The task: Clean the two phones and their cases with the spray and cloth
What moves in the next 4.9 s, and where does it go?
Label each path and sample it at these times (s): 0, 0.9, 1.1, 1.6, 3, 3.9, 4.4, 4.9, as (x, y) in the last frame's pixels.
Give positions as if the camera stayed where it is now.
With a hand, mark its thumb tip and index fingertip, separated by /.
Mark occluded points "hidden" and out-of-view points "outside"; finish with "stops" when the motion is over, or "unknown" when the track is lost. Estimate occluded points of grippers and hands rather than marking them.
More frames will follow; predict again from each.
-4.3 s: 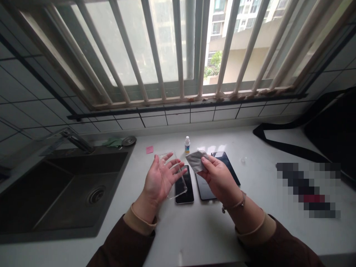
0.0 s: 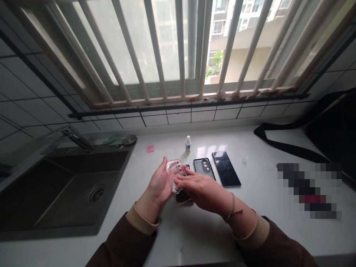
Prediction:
clear phone case: (176, 178) (157, 185) (158, 187) (161, 190) (157, 175) stops
pink-backed smartphone: (183, 194) (183, 194) (183, 194) (183, 194) (187, 180) (180, 172) (184, 178) (181, 175)
grey cleaning cloth: (179, 178) (194, 164) (194, 163) (194, 163) (200, 160) (201, 158) (200, 162) (196, 160)
left hand: (167, 157)/(179, 161) (159, 160)/(160, 167) (161, 163)/(157, 168) (169, 172)/(159, 166) (193, 175)/(189, 170) (172, 155)/(183, 155) (182, 163)/(193, 163) (185, 164)/(189, 161)
right hand: (184, 189)/(172, 190) (199, 164)/(192, 163) (200, 163)/(193, 162) (200, 163)/(194, 162) (204, 156)/(201, 155) (204, 155)/(199, 156) (203, 156)/(197, 157) (201, 158)/(202, 154)

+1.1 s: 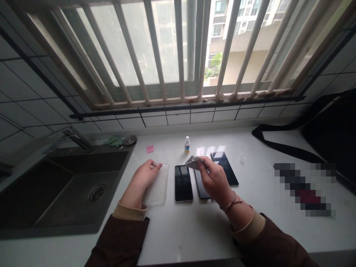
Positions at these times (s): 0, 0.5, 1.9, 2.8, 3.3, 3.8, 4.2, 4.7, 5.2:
clear phone case: (158, 185) (160, 189) (157, 173) stops
pink-backed smartphone: (184, 183) (184, 183) (184, 177) (176, 171) (179, 174) (177, 172) stops
grey cleaning cloth: (193, 162) (193, 162) (199, 160) (199, 158) (198, 162) (195, 160) (191, 162) (194, 168) (196, 168)
left hand: (161, 163)/(156, 167) (169, 171)/(159, 166) (192, 175)/(188, 170) (171, 155)/(182, 155) (181, 163)/(192, 162) (184, 164)/(188, 161) (185, 166)/(187, 161) (181, 166)/(190, 165) (179, 163)/(190, 165)
right hand: (199, 163)/(192, 162) (199, 163)/(192, 161) (202, 156)/(199, 155) (203, 155)/(197, 156) (201, 156)/(196, 156) (200, 157)/(200, 154) (197, 161)/(198, 161) (198, 159)/(197, 163) (199, 158)/(196, 159)

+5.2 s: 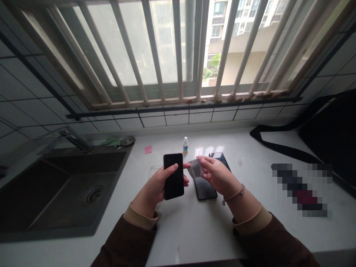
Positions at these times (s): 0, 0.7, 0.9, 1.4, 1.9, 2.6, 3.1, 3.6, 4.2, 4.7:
pink-backed smartphone: (174, 176) (182, 182) (183, 182) (186, 186) (178, 178) (180, 183) (179, 183) (171, 175) (177, 186) (169, 174)
grey cleaning cloth: (195, 168) (199, 158) (198, 161) (186, 164) (175, 180) (201, 155) (180, 172) (176, 195) (182, 164) (170, 194)
left hand: (178, 164)/(189, 166) (174, 159)/(195, 169) (176, 160)/(196, 171) (179, 163)/(198, 170) (169, 161)/(187, 165) (176, 159)/(194, 169) (175, 161)/(189, 164) (164, 158)/(180, 161) (176, 160)/(193, 169) (156, 159)/(173, 159)
right hand: (198, 159)/(195, 160) (202, 155)/(200, 157) (201, 155)/(197, 159) (192, 169)/(183, 164) (182, 186)/(168, 186) (203, 158)/(198, 154) (188, 179)/(176, 178) (185, 191)/(175, 194) (193, 171)/(183, 167) (182, 194)/(171, 199)

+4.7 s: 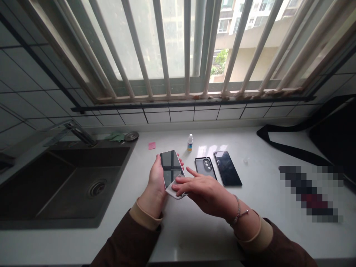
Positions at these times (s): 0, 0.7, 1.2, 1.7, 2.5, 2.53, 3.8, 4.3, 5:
pink-backed smartphone: (173, 171) (189, 186) (181, 175) (176, 169) (183, 186) (183, 186) (182, 180) (179, 172) (164, 163)
grey cleaning cloth: (175, 191) (202, 155) (184, 169) (199, 166) (201, 159) (200, 159) (198, 158) (188, 164) (188, 183)
left hand: (160, 155)/(177, 156) (182, 159)/(203, 170) (174, 156)/(190, 157) (166, 156)/(182, 154) (181, 157)/(203, 178) (181, 157)/(202, 177) (179, 156)/(196, 165) (170, 158)/(181, 159) (149, 155)/(163, 149)
right hand: (187, 192)/(176, 196) (206, 159)/(200, 155) (195, 175)/(184, 173) (205, 162)/(198, 162) (205, 157)/(199, 158) (205, 156)/(199, 157) (203, 162)/(196, 160) (195, 171)/(187, 165) (195, 176)/(187, 177)

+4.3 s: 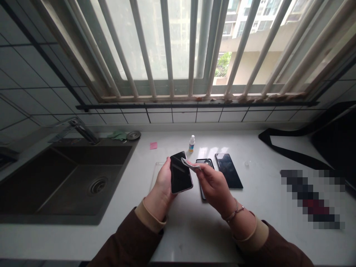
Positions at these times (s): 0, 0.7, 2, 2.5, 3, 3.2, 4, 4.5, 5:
pink-backed smartphone: (180, 173) (166, 163) (175, 170) (188, 188) (187, 191) (187, 190) (180, 174) (171, 170) (184, 172)
grey cleaning cloth: (190, 165) (190, 183) (198, 167) (195, 161) (189, 166) (187, 172) (181, 196) (185, 189) (199, 179)
left hand: (172, 158)/(183, 159) (152, 155)/(165, 149) (158, 151)/(177, 156) (188, 161)/(204, 182) (187, 161)/(199, 182) (193, 168)/(195, 181) (176, 154)/(182, 169) (166, 154)/(178, 162) (181, 157)/(184, 158)
right hand: (197, 172)/(189, 165) (197, 177)/(189, 178) (203, 162)/(196, 161) (201, 165)/(194, 163) (199, 170)/(188, 166) (198, 174)/(187, 171) (191, 195)/(181, 202) (194, 187)/(183, 193) (202, 172)/(193, 173)

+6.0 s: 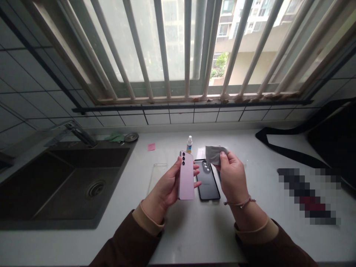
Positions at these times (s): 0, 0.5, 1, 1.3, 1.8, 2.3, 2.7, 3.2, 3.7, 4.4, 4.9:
pink-backed smartphone: (186, 176) (191, 188) (181, 175) (180, 178) (189, 186) (179, 175) (180, 175) (182, 180) (175, 173) (178, 176) (174, 178)
grey cleaning cloth: (215, 155) (190, 164) (185, 184) (207, 160) (191, 162) (170, 196) (204, 160) (185, 175) (187, 192) (180, 182) (200, 169)
left hand: (181, 158)/(193, 162) (185, 160)/(199, 162) (173, 154)/(193, 161) (172, 154)/(196, 160) (184, 160)/(196, 160) (170, 156)/(187, 161) (175, 157)/(191, 160) (180, 160)/(194, 161) (172, 157)/(187, 159) (175, 156)/(190, 161) (168, 153)/(189, 158)
right hand: (221, 152)/(215, 150) (196, 171)/(184, 164) (194, 181)/(185, 182) (212, 154)/(207, 154) (199, 170)/(188, 161) (183, 198)/(171, 202) (208, 159)/(201, 156) (194, 178)/(180, 175) (195, 183)/(184, 181) (191, 185)/(179, 188) (206, 169)/(198, 164)

